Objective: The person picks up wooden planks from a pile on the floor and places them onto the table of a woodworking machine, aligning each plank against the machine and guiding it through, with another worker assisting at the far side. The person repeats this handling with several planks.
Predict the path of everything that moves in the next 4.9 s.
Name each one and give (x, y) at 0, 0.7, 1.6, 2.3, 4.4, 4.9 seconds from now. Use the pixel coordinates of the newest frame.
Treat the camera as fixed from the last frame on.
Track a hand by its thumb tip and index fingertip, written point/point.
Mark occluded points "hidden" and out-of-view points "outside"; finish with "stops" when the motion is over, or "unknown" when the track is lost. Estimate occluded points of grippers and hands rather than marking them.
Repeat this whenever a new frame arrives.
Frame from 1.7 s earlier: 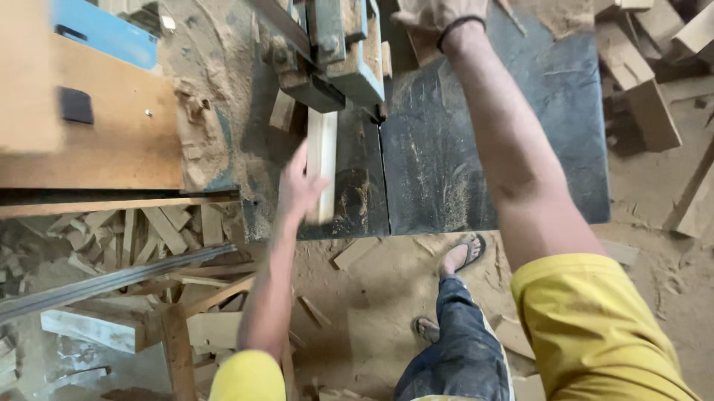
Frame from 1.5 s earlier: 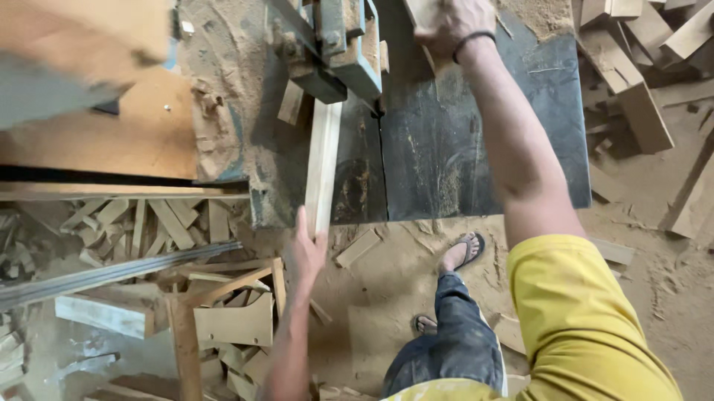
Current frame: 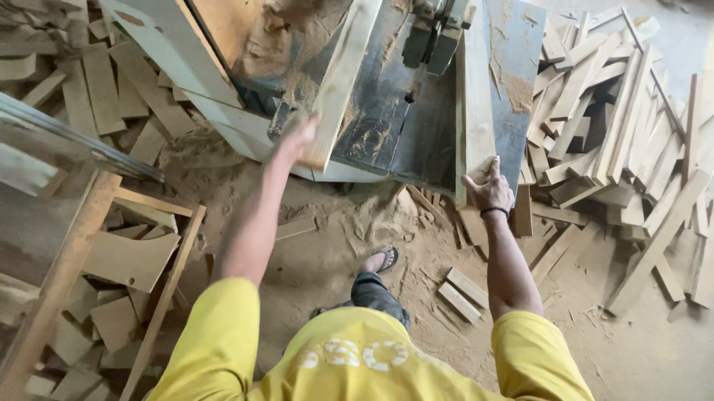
narrow curved wooden strip: (346, 72) (304, 141) (306, 204) (350, 108) (83, 265) (83, 265)
wide curved wooden plank: (476, 100) (474, 92) (479, 158) (487, 145) (475, 192) (449, 186)
left hand: (324, 111)/(310, 116) (286, 225)/(292, 232) (267, 306)/(262, 307) (323, 179)/(313, 179) (305, 286)/(288, 270) (431, 253)/(409, 213)
right hand: (459, 177)/(500, 151) (462, 181)/(500, 157) (431, 280)/(480, 265) (429, 277)/(478, 265) (473, 280)/(469, 273) (393, 271)/(393, 258)

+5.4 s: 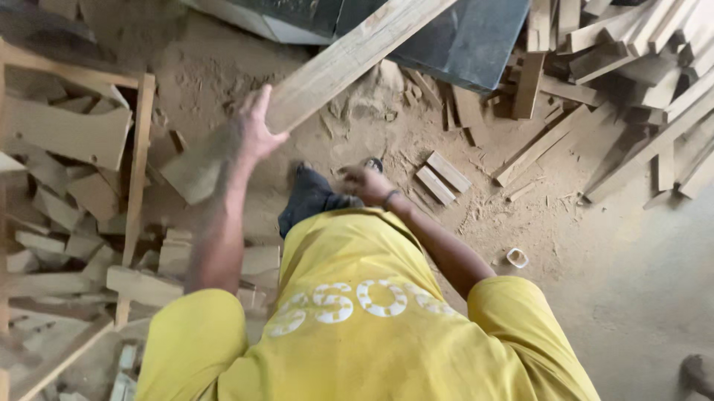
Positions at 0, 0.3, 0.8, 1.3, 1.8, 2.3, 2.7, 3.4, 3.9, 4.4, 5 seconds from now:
wide curved wooden plank: (324, 78) (322, 40) outside outside outside outside outside outside outside outside outside
left hand: (288, 134)/(266, 82) (257, 107)/(246, 52) (240, 62)/(238, 1) (242, 61)/outside (300, 61)/(286, 10) (319, 64)/(302, 11) (254, 52)/outside outside (293, 33)/outside (342, 58)/outside (395, 106)/(415, 81)
right hand: (341, 187)/(341, 173) (423, 128)/(425, 115) (482, 67)/(525, 29) (440, 102)/(467, 84) (470, 79)/(479, 68) (454, 26)/outside (439, 39)/outside (457, 50)/outside (460, 50)/outside (454, 59)/(484, 17) (419, 88)/(427, 79)

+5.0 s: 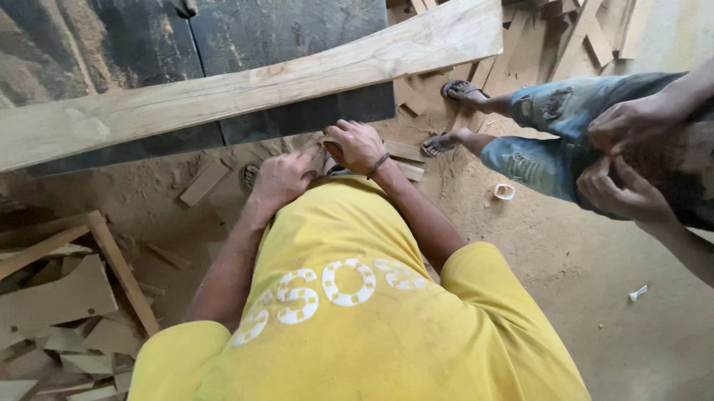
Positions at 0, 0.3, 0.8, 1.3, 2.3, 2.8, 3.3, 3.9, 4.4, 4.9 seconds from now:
wide curved wooden plank: (229, 96) (229, 96) (229, 96) (229, 96) (218, 104) (245, 102) (251, 104) (224, 95) (188, 23) (231, 3)
left hand: (313, 174)/(318, 144) (326, 174)/(325, 160) (311, 180)/(310, 167) (301, 189)/(295, 178) (148, 135)/(71, 116) (148, 134)/(72, 116) (140, 132)/(69, 117) (159, 114)/(75, 58) (140, 64)/outside (154, 68)/outside
right hand: (325, 145)/(328, 134) (353, 133)/(351, 101) (415, 92)/(433, 48) (301, 144)/(279, 106) (346, 91)/(347, 39) (344, 92)/(345, 39) (335, 114)/(340, 73) (325, 85)/(320, 24) (323, 42)/outside (327, 32)/outside

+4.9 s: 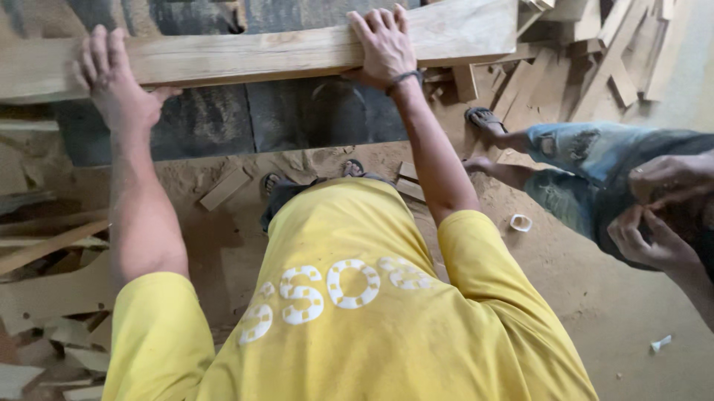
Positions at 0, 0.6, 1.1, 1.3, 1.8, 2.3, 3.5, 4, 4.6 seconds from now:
wide curved wooden plank: (245, 57) (251, 56) (261, 50) (262, 42) (263, 28) (247, 7) (384, 46) (376, 55) (353, 114)
short tapered wooden piece: hidden hidden hidden hidden hidden hidden (197, 177) (259, 258) hidden
left hand: (185, 89)/(116, 22) (183, 85)/(112, 17) (180, 81)/(93, 1) (173, 70)/outside (167, 67)/outside (157, 41)/outside (208, 188)/(138, 160) (232, 280)/(208, 299) outside
right hand: (336, 67)/(346, 1) (335, 70)/(345, 2) (335, 72)/(342, 10) (337, 65)/(342, 2) (339, 54)/outside (332, 32)/outside (359, 79)/(355, 25) (365, 97)/(356, 46) (344, 177)/(361, 144)

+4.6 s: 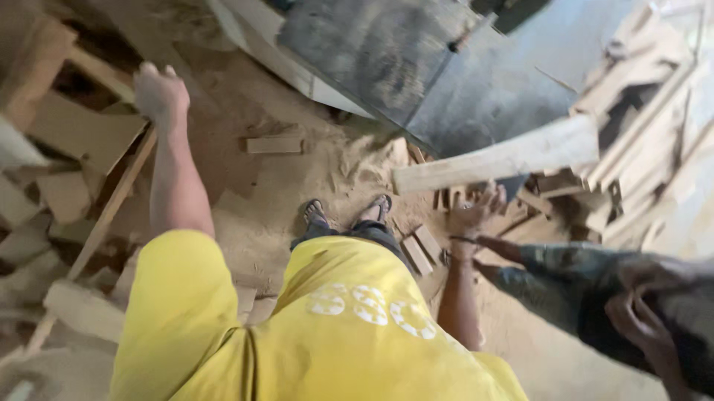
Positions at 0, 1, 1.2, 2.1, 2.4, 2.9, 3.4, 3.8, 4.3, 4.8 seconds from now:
wide curved wooden plank: (502, 159) (526, 161) (492, 168) (415, 154) (416, 147) (414, 147) (411, 146) (409, 146) (412, 141) (413, 141)
left hand: (168, 61)/(156, 71) (425, 187)/(414, 178) (402, 222)/(397, 205) (345, 213)/(347, 202) (345, 206)/(346, 196) (346, 207)/(343, 196) (344, 204)/(342, 194) (344, 202)/(344, 192) (342, 204)/(342, 195) (348, 204)/(346, 193)
right hand: (458, 195)/(491, 181) (549, 159)/(577, 168) (517, 155)/(555, 157) (455, 111)/(488, 102) (452, 105)/(484, 97) (445, 110)/(476, 103) stops

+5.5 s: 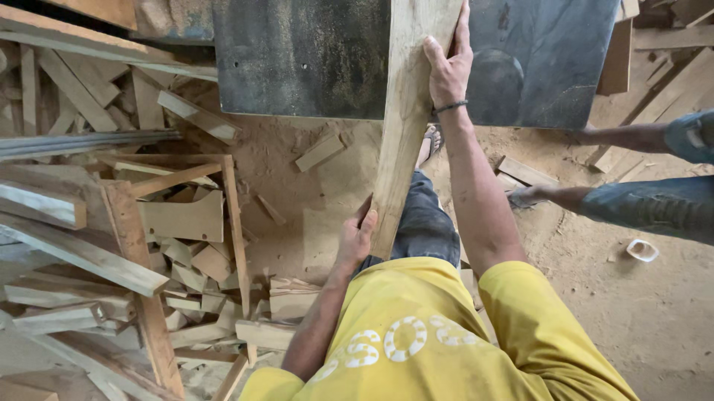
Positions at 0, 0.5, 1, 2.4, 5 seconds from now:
wide curved wooden plank: (408, 111) (408, 109) (409, 101) (411, 81) (409, 47)
left hand: (373, 213)/(375, 197) (375, 206)/(377, 189) (374, 197)/(377, 183) (379, 180)/(379, 165) (407, 139)/(378, 114)
right hand: (428, 37)/outside (429, 26)/outside (429, 13)/outside outside unknown

